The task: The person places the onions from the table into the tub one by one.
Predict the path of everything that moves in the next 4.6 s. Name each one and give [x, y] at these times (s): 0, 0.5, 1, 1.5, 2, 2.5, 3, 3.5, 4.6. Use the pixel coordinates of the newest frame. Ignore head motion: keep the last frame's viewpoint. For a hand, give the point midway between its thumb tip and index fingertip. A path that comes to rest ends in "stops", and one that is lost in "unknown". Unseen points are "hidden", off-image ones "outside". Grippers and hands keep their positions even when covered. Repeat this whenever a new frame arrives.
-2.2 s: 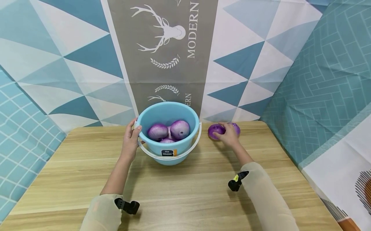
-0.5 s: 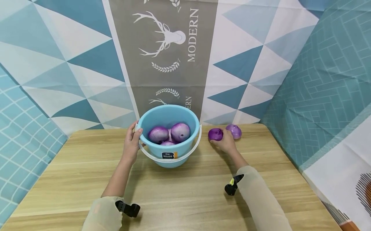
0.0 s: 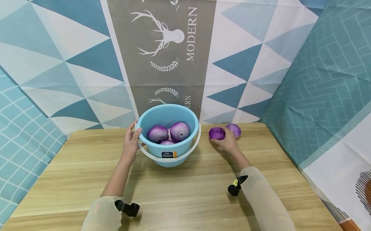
dark purple onion: [217, 134] [218, 131] [221, 126] [223, 124] [224, 121] [223, 119] [220, 117] [217, 115] [212, 110]
right hand: [215, 134] [216, 130] [219, 125] [221, 123] [223, 120] [221, 117] [218, 116] [215, 113] [210, 108]

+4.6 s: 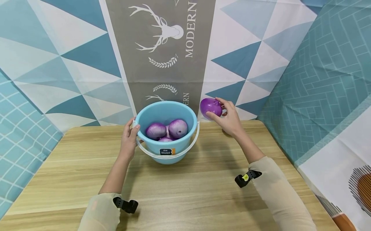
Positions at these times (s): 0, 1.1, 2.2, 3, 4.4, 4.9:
dark purple onion: [210, 108] [206, 106] [198, 105] [189, 104] [178, 105] [173, 106]
right hand: [209, 105] [203, 103] [195, 102] [186, 102] [175, 102] [170, 103]

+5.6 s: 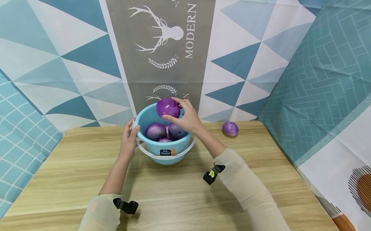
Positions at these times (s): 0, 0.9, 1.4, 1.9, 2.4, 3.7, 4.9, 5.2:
dark purple onion: [168, 109] [165, 111] [164, 112] [162, 117] [161, 118] [167, 130] stops
right hand: [164, 107] [161, 109] [159, 110] [157, 114] [155, 117] [157, 117] [176, 111] [182, 110]

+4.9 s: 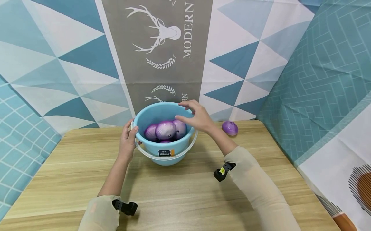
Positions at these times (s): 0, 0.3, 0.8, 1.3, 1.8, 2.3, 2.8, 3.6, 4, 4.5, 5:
right hand: [174, 111] [181, 110] [194, 110] [205, 112] [217, 114] [224, 117] [230, 122] [232, 125] stops

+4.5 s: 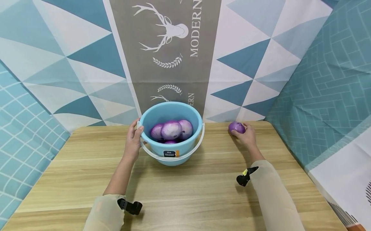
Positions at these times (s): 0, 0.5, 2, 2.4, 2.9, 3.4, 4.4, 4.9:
light purple onion: [237, 129] [236, 129] [236, 127] [235, 125] [236, 123] [236, 121] [233, 114] [230, 110]
right hand: [237, 127] [237, 128] [236, 125] [235, 123] [236, 122] [236, 119] [233, 112] [231, 108]

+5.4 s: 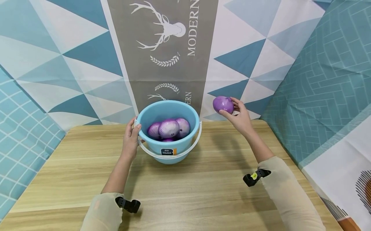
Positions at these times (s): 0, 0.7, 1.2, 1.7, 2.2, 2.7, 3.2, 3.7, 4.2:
light purple onion: [223, 105] [215, 101] [211, 99] [204, 99] [197, 99] [189, 99] [183, 100] [178, 101] [175, 102]
right hand: [224, 104] [215, 100] [210, 98] [203, 97] [196, 96] [188, 97] [182, 99] [177, 99] [172, 100]

